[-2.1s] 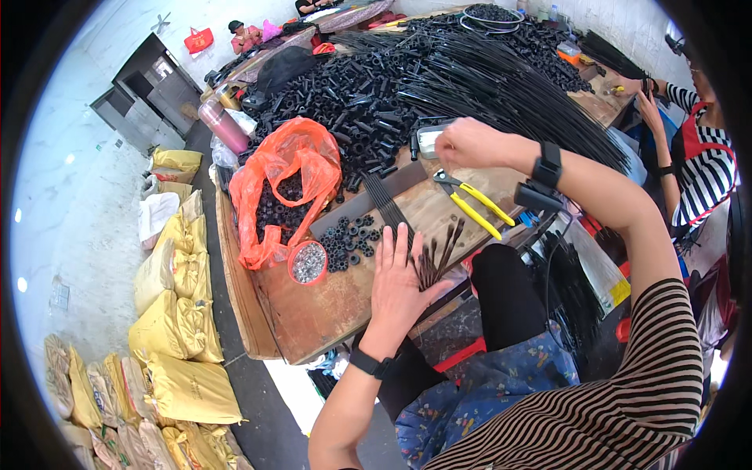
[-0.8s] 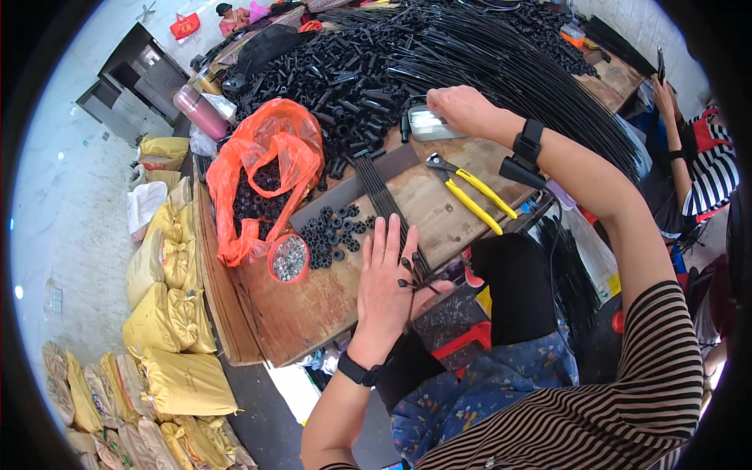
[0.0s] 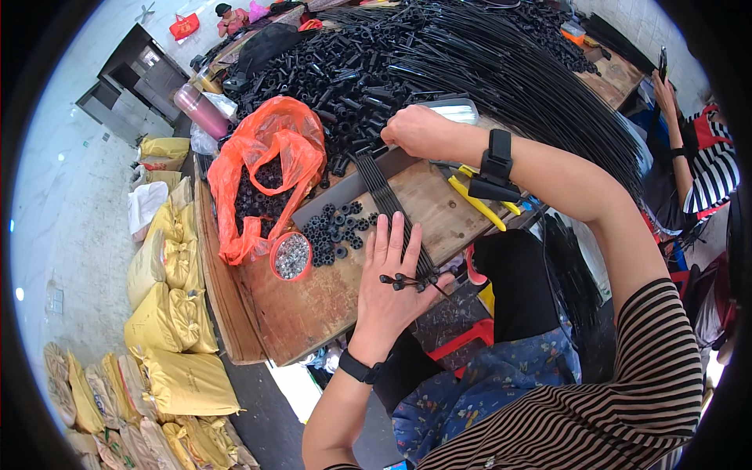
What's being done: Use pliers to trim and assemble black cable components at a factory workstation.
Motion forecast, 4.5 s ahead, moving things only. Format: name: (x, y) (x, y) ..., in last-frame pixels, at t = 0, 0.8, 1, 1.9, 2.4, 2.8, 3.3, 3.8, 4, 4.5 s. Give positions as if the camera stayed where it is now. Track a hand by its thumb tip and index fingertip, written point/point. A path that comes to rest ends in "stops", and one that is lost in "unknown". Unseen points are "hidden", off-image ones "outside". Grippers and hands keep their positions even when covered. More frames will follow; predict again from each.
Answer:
right hand: (401, 142)/(396, 142) (400, 147)/(393, 146) (397, 148)/(392, 147) (394, 152)/(386, 150) (392, 146)/(387, 146) (393, 147)/(386, 146) (392, 151)/(385, 149) (392, 155)/(376, 149) (388, 152)/(370, 145) (402, 148)/(397, 145)

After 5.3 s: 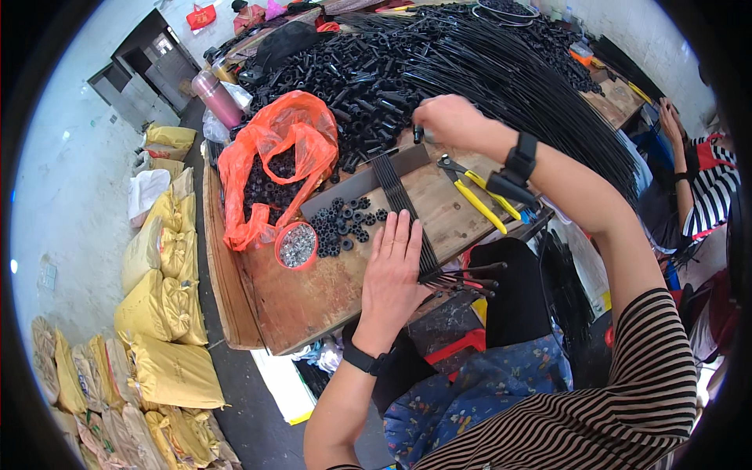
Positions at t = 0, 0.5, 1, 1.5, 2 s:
right hand: (432, 129)/(424, 127) (458, 121)/(459, 122) (453, 127)/(455, 127) (450, 121)/(450, 120) (454, 118)/(452, 115)

